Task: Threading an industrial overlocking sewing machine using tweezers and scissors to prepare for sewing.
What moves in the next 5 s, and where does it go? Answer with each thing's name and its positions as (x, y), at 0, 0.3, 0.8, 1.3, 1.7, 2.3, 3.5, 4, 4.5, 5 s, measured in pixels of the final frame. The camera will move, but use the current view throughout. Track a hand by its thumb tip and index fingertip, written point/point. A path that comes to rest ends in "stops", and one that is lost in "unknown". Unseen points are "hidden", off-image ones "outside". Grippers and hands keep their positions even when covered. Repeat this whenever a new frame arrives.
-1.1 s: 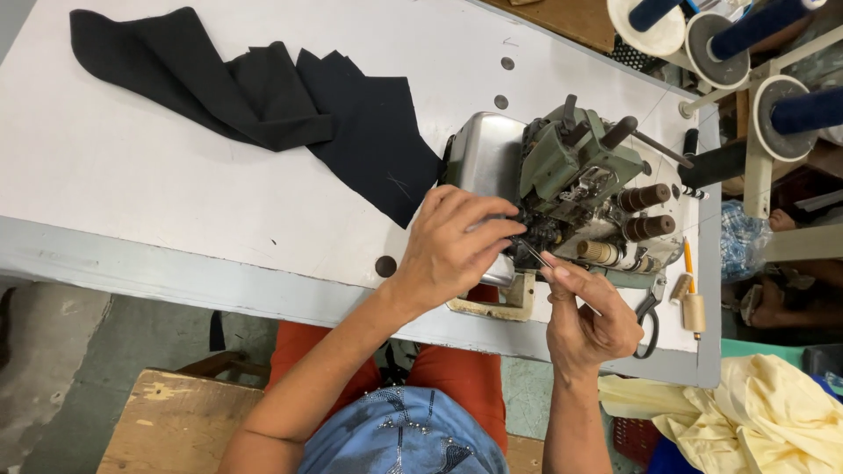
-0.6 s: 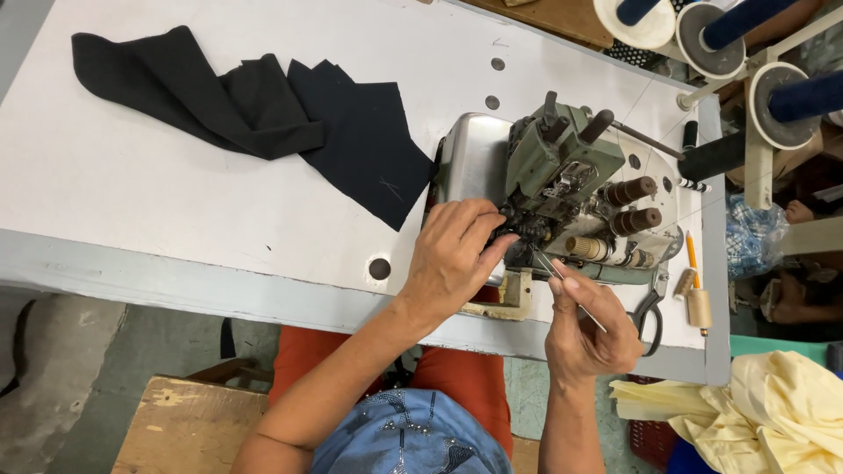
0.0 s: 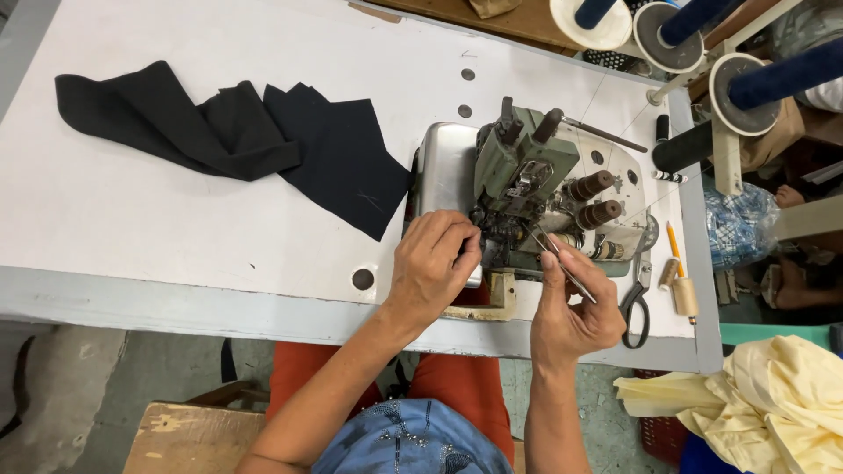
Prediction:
metal tweezers: (564, 267) (569, 273) (553, 271) (534, 285) (534, 287) (531, 278) (577, 314) (732, 349) (672, 301) (679, 305)
thin dark sewing thread: hidden hidden (487, 250) (492, 265) (494, 266) (473, 252) hidden hidden (464, 177) (464, 172)
left hand: (473, 231)/(475, 235) (468, 231)/(473, 237) (469, 244)/(475, 249) (489, 289)/(491, 291) (487, 285)/(490, 286) (453, 259)/(456, 262) (472, 256)/(465, 226) (457, 191)/(450, 191) (458, 155)/(445, 157) (457, 149)/(447, 152)
right hand: (548, 249)/(561, 257) (559, 261)/(576, 270) (548, 269)/(563, 272) (518, 273)/(533, 280) (512, 267)/(523, 277) (509, 257)/(522, 267) (561, 296)/(576, 307) (732, 329)/(740, 340) (669, 297)/(675, 297) (689, 306)/(691, 304)

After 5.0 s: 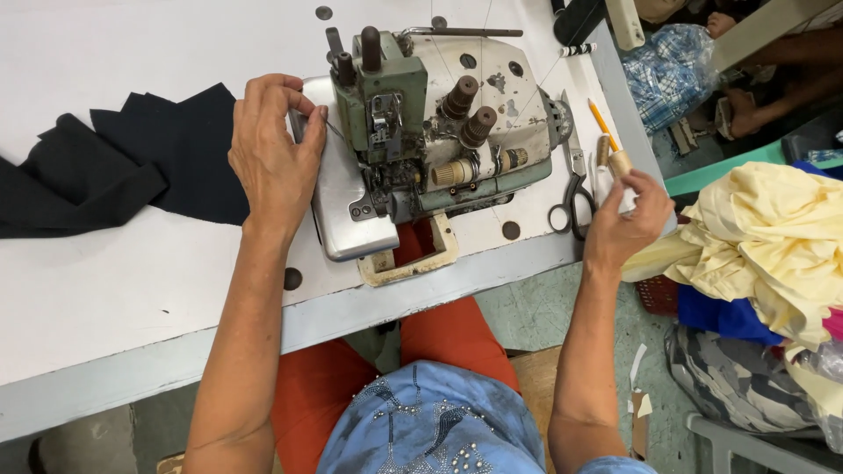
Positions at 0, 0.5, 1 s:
left hand: (315, 110)/(306, 118) (313, 107)/(312, 115) (205, 99)/(234, 99)
right hand: (624, 182)/(624, 179) (608, 156)/(612, 148) (635, 161)/(637, 156)

